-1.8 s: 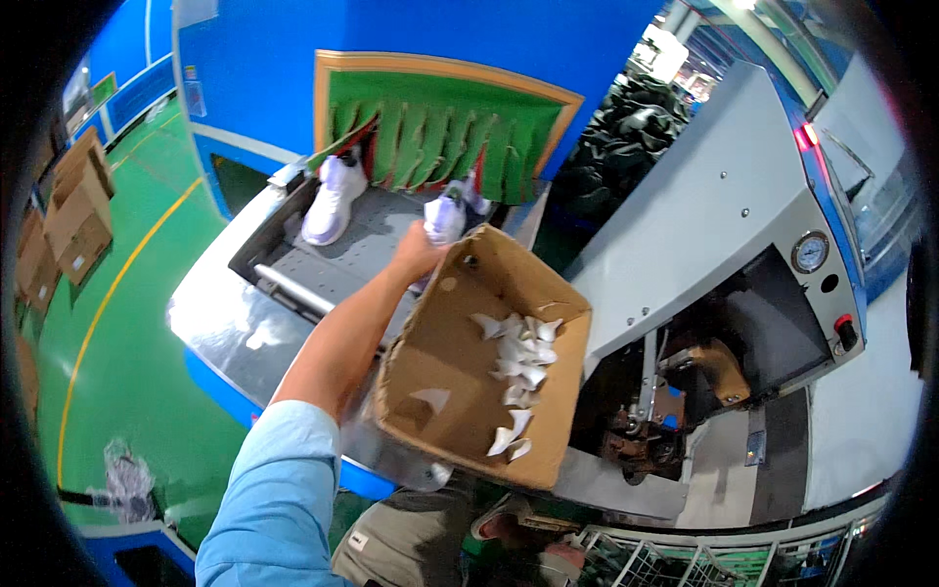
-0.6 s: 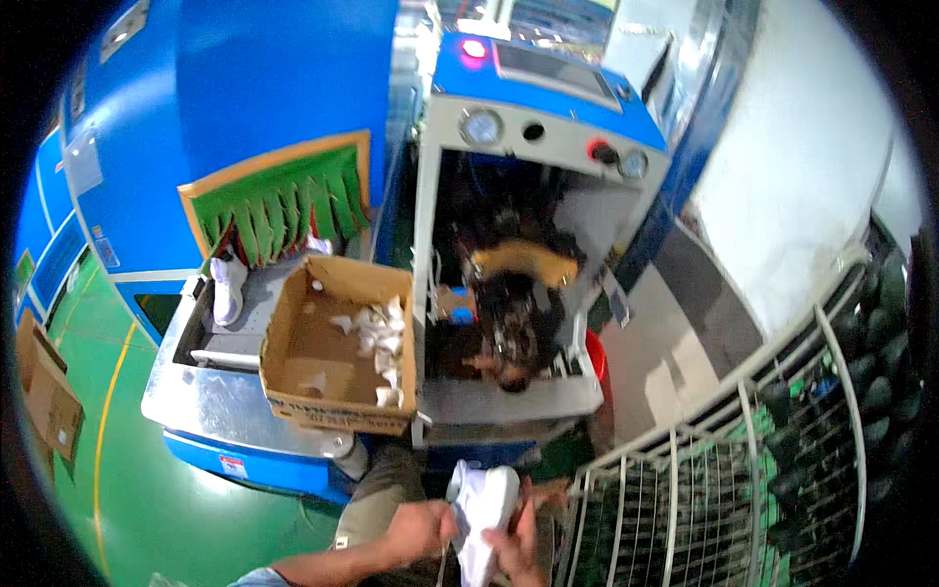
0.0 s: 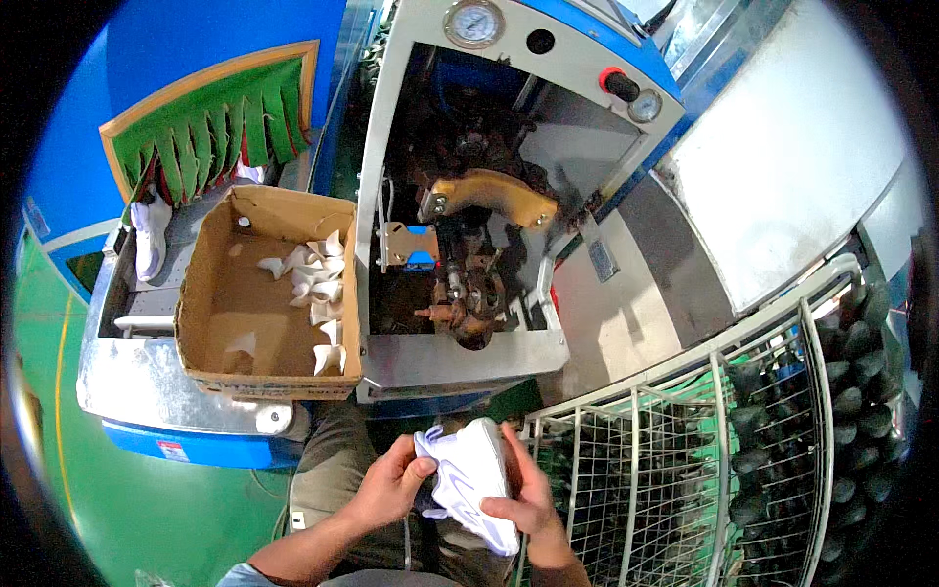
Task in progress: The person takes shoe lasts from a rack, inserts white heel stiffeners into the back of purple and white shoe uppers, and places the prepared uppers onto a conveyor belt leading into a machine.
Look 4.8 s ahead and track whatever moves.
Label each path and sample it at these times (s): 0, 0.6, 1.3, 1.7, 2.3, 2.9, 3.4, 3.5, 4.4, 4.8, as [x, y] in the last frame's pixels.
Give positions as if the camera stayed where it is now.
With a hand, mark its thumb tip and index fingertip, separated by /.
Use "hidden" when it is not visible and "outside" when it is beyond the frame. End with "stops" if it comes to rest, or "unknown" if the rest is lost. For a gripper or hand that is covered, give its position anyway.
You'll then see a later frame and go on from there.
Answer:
white and purple sneaker: [469, 484] [545, 261] [529, 237] [554, 387] [421, 510] [429, 475] [388, 496] [290, 517] [104, 366] [104, 366]
dark green shoe last: hidden hidden hidden [522, 265] [510, 296] [544, 478] hidden hidden hidden hidden
left hand: [430, 459]/[427, 454] [453, 446]/[450, 451] [359, 397]/[339, 374] [441, 449]/[474, 432] [395, 523]/[391, 508] [405, 522]/[405, 506] [335, 490]/[342, 480] [248, 449]/[253, 438] [154, 252]/[133, 256] [137, 249]/[147, 260]
right hand: [489, 505]/[496, 430] [521, 242]/[544, 189] [515, 219]/[544, 165] [524, 441]/[573, 387] [533, 364]/[525, 303] [538, 501]/[530, 492] [560, 468]/[554, 459] [541, 457]/[533, 452] [491, 362]/[492, 372] [480, 355]/[482, 364]

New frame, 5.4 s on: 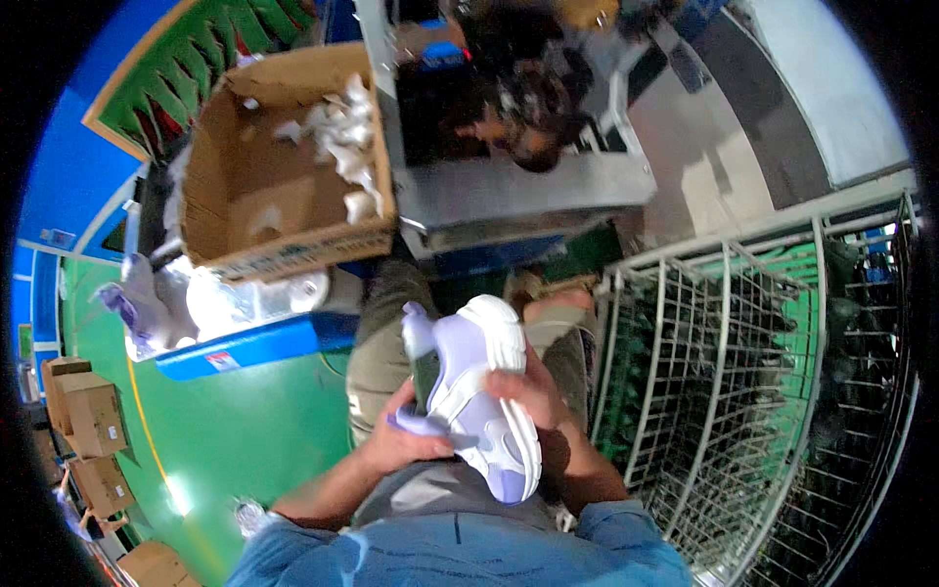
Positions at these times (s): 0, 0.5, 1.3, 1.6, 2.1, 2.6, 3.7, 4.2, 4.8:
white and purple sneaker: [481, 396] [536, 400] [652, 97] [611, 76] [613, 65] [564, 359] [531, 360] [479, 393] [159, 275]
dark green shoe last: [425, 374] [498, 389] hidden hidden hidden [613, 86] [619, 388] hidden hidden
white heel stiffener: hidden hidden [541, 128] [496, 140] [236, 168] hidden hidden hidden hidden
left hand: [452, 448]/[440, 374] [445, 462]/[449, 467] [548, 143]/[565, 139] [501, 160]/[521, 164] [359, 227]/[332, 202] [522, 301]/[564, 322] [463, 416]/[469, 391] [346, 384]/[354, 362] [170, 324]/[159, 324]
right hand: [487, 384]/[488, 315] [549, 401]/[543, 352] [600, 19]/outside [540, 8]/outside [570, 8]/outside [604, 350]/[612, 265] [605, 408]/[605, 396] [636, 383]/[633, 381] [628, 321]/[632, 331]

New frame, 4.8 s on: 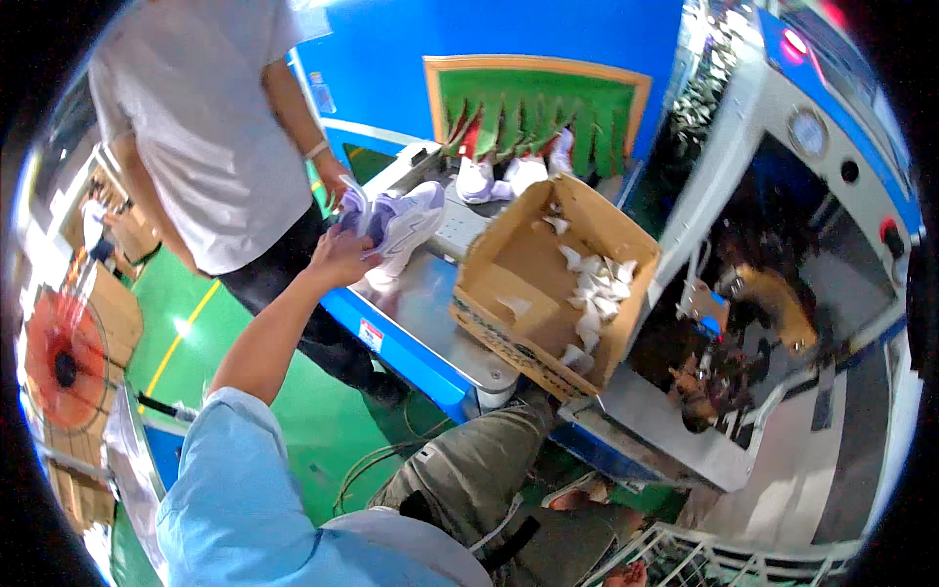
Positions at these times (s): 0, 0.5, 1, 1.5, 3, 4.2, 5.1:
white and purple sneaker: [357, 220] [186, 406] hidden hidden hidden hidden hidden
white and purple sneaker: [405, 232] [215, 433] hidden hidden hidden hidden hidden
white and purple sneaker: hidden hidden hidden hidden [445, 144] [389, 250] [544, 521]
dark green shoe last: hidden hidden hidden hidden hidden [355, 246] [495, 401]
left hand: [376, 265]/[365, 253] [194, 461]/[185, 452] [166, 452]/[165, 454] [480, 241]/[478, 228] [397, 216]/[397, 228] [359, 260]/[345, 261] [482, 454]/[476, 488]
right hand: [640, 568]/[636, 577] [633, 464]/[638, 460] [553, 479]/[556, 479] [563, 510]/[564, 507] [548, 499]/[552, 488] [557, 492]/[570, 480] [512, 538]/[591, 521]

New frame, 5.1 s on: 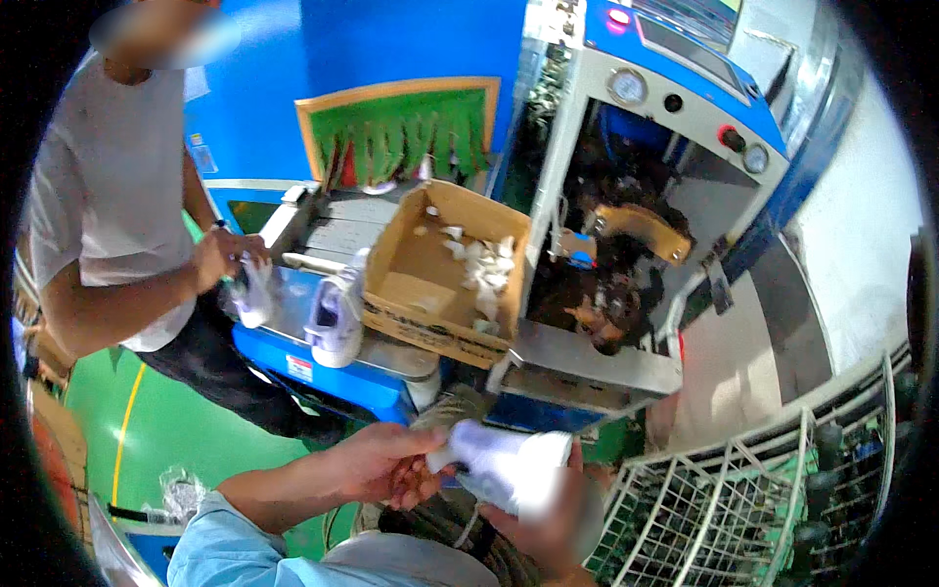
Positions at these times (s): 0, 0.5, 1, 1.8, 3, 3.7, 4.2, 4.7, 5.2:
white and purple sneaker: [508, 467] [544, 481] [541, 457] [700, 298] [624, 357] [488, 513] [491, 493] [394, 447] [284, 373]
dark green shoe last: [425, 392] [533, 441] [579, 377] [650, 252] [683, 289] [648, 281] outside hidden hidden
left hand: [429, 430]/[437, 465] [498, 498]/[484, 414] [508, 482]/[490, 454] [509, 494]/[497, 504] [533, 435]/[535, 435] [458, 497]/[464, 492] [455, 491]/[459, 479] [441, 438]/[450, 405] [316, 346]/[312, 306]
right hand: [492, 504]/[551, 458] [559, 486]/[563, 466] [525, 485]/[583, 452] [678, 238]/[696, 218] [596, 396]/[645, 353] [636, 284]/[648, 265] outside unknown

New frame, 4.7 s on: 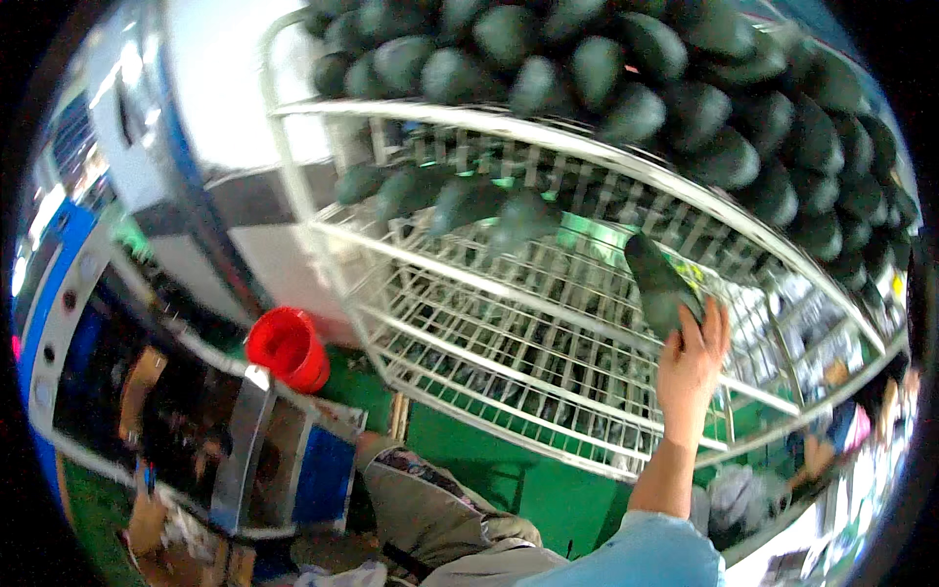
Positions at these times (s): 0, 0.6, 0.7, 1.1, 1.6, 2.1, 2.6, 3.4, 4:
white and purple sneaker: hidden hidden hidden hidden hidden hidden outside outside [349, 493]
dark green shoe last: [663, 288] hidden hidden hidden hidden hidden hidden [679, 268] [679, 268]
dark green shoe last: hidden hidden hidden hidden hidden hidden outside outside [314, 501]
left hand: [327, 585]/[298, 572] outside outside outside unknown
right hand: [684, 336]/[687, 309] [512, 328]/[501, 334] [474, 347]/[468, 346] [361, 436]/[358, 424] [284, 531]/[274, 518] [340, 515]/[334, 508] [390, 514]/[382, 509] outside [372, 507]/[349, 458]

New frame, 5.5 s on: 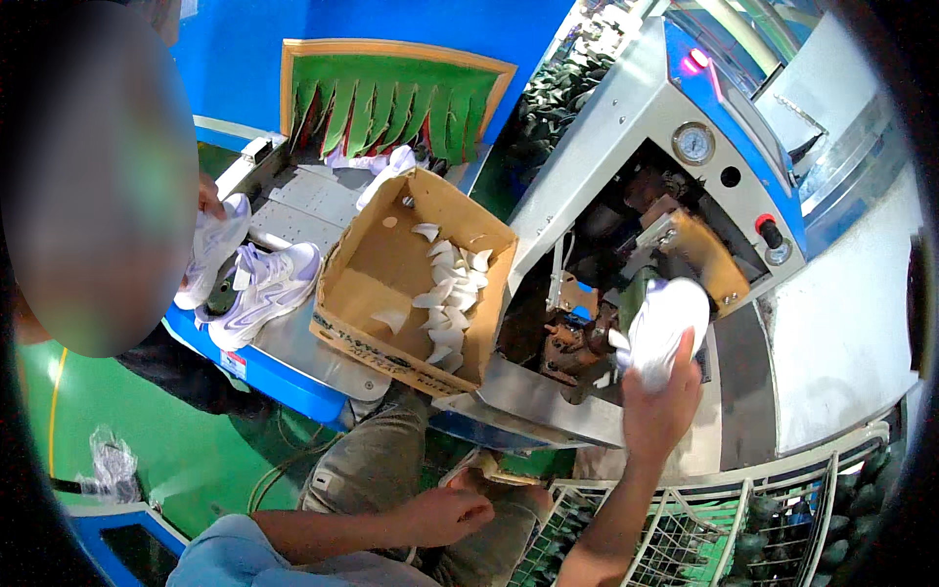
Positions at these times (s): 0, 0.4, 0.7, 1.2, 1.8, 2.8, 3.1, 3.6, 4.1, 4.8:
white and purple sneaker: [663, 335] [524, 534] [464, 546] [424, 507] hidden [207, 468] [259, 550] [426, 541] [419, 513] [467, 525]
white and purple sneaker: [267, 292] [267, 292] [267, 292] hidden hidden [248, 393] [334, 501] [663, 399] [655, 336] [669, 394]
dark green shoe last: [637, 298] [637, 298] [642, 363] [542, 525] hidden hidden hidden hidden hidden hidden
dark green shoe last: [223, 298] hidden hidden hidden hidden hidden [288, 445] [638, 347] [642, 329] [647, 307]
left hand: [491, 522]/[489, 513] [526, 487]/[541, 507] [447, 550]/[447, 535] [388, 515]/[390, 500] [358, 401]/[362, 383] [206, 390]/[200, 398] [272, 462]/[282, 493] [428, 559]/[432, 545] [416, 509]/[417, 505] [513, 488]/[521, 482]
right hand: [636, 383]/[692, 337] [549, 562]/[601, 506] [666, 397]/[651, 380] [545, 558]/[532, 546] outside/[543, 577] [497, 471]/[512, 453] [372, 504]/[369, 475] [674, 403]/[702, 365] [654, 326]/[681, 294] [656, 424]/[712, 397]

